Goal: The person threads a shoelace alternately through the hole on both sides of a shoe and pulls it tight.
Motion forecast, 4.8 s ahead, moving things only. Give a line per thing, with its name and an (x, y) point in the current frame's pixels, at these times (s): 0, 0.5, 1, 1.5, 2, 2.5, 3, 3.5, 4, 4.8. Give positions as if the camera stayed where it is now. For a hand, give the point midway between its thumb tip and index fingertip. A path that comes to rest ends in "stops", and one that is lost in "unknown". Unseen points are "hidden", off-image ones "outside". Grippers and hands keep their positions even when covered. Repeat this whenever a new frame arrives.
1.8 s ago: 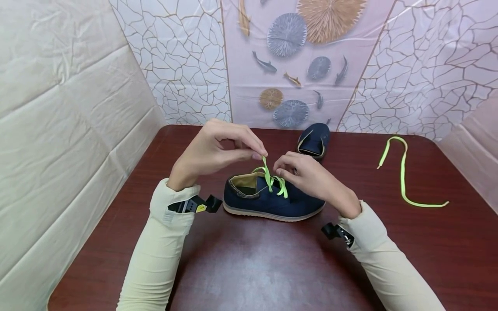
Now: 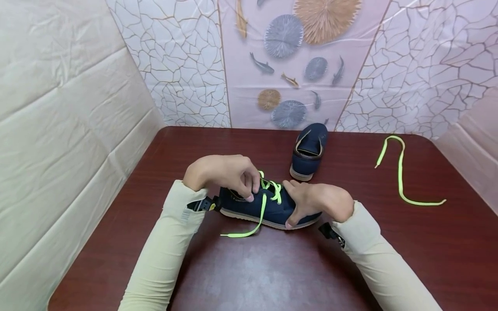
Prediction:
navy blue shoe: (270, 206) (273, 212) (276, 231) (278, 236) (283, 244) stops
navy blue shoe: (309, 152) (309, 152) (309, 152) (309, 152) (310, 152) (309, 156) (298, 166) (291, 175) (290, 176) (277, 179)
left hand: (257, 195) (263, 186) (264, 208) (262, 216) (275, 208) (271, 179) (280, 168) (285, 175) (271, 174) (270, 165)
right hand: (288, 205) (295, 205) (300, 218) (311, 167) (318, 159) (316, 164) (297, 171) (298, 172) (319, 169) (307, 177)

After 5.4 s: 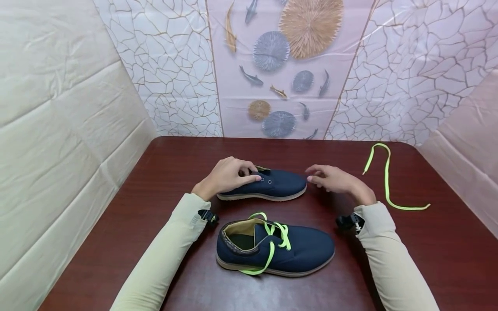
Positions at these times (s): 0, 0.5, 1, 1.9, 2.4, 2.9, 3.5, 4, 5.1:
neon green shoelace: (387, 175) (387, 175) (386, 168) (359, 170) (359, 171) (349, 169) (362, 187) (355, 183) (342, 195)
right hand: (310, 177) (360, 164) (362, 180) (314, 189) (312, 188) (317, 188) (291, 179) (287, 181) (275, 187)

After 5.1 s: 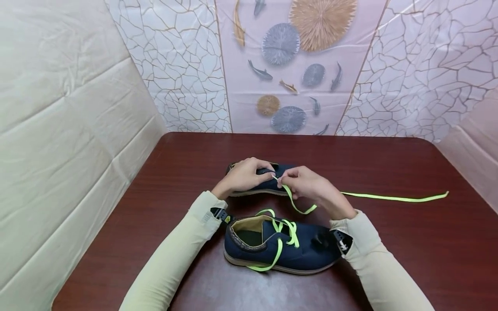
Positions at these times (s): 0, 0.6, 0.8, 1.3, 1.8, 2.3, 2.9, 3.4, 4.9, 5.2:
navy blue shoe: (268, 181) (270, 181) (270, 181) (269, 181) (268, 181) (269, 180) (269, 183) (267, 194) (269, 198) (269, 198)
neon green shoelace: (354, 194) (351, 204) (351, 204) (350, 203) (350, 203) (350, 203) (353, 203) (314, 210) (292, 216) (291, 216)
left hand: (279, 175) (280, 175) (279, 176) (279, 176) (278, 174) (278, 170) (279, 180) (281, 185) (260, 135) (272, 150)
right hand: (284, 184) (287, 185) (290, 183) (288, 187) (286, 185) (283, 185) (287, 185) (289, 192) (290, 185) (284, 159)

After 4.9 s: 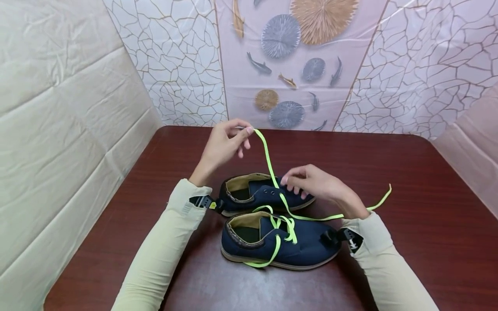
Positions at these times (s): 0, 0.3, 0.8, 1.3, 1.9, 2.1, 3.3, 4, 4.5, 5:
neon green shoelace: (291, 213) (290, 213) (290, 212) (290, 211) (289, 210) (288, 210) (289, 210) (288, 207) (287, 204) (285, 202)
left hand: (259, 131) (271, 146) (276, 150) (284, 162) (277, 174) (277, 171) (278, 174) (271, 161) (261, 140) (254, 131)
right hand: (288, 182) (283, 155) (281, 157) (287, 168) (286, 177) (284, 179) (281, 181) (282, 182) (282, 182) (285, 186)

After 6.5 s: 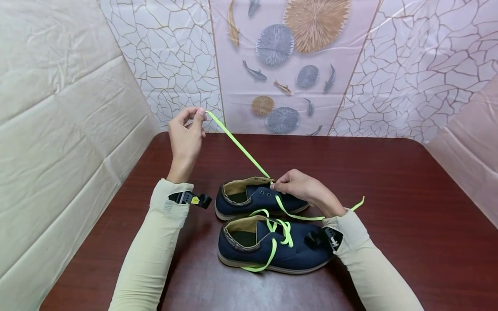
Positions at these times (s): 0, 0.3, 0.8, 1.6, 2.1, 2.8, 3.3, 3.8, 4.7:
neon green shoelace: (278, 199) (277, 199) (277, 200) (277, 200) (278, 199) (278, 199) (274, 191) stops
left hand: (212, 111) (218, 111) (216, 106) (268, 154) (276, 174) (263, 199) (262, 187) stops
right hand: (285, 188) (285, 187) (283, 190) (274, 171) (277, 169) (275, 174) (274, 174) (272, 180) (272, 188)

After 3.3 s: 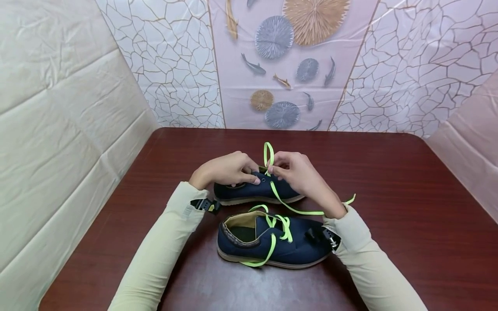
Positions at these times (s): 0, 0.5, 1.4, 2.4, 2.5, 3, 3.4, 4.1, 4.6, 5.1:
neon green shoelace: (273, 187) (272, 186) (272, 188) (263, 184) (263, 185) (261, 182) (261, 177) (265, 178) stops
left hand: (261, 183) (262, 181) (261, 179) (261, 177) (260, 177) (252, 163) (246, 151) (241, 135) (243, 127) (242, 124)
right hand: (273, 170) (272, 176) (271, 184) (267, 188) (267, 188) (267, 189) (266, 191) (271, 189) (274, 181) (273, 183)

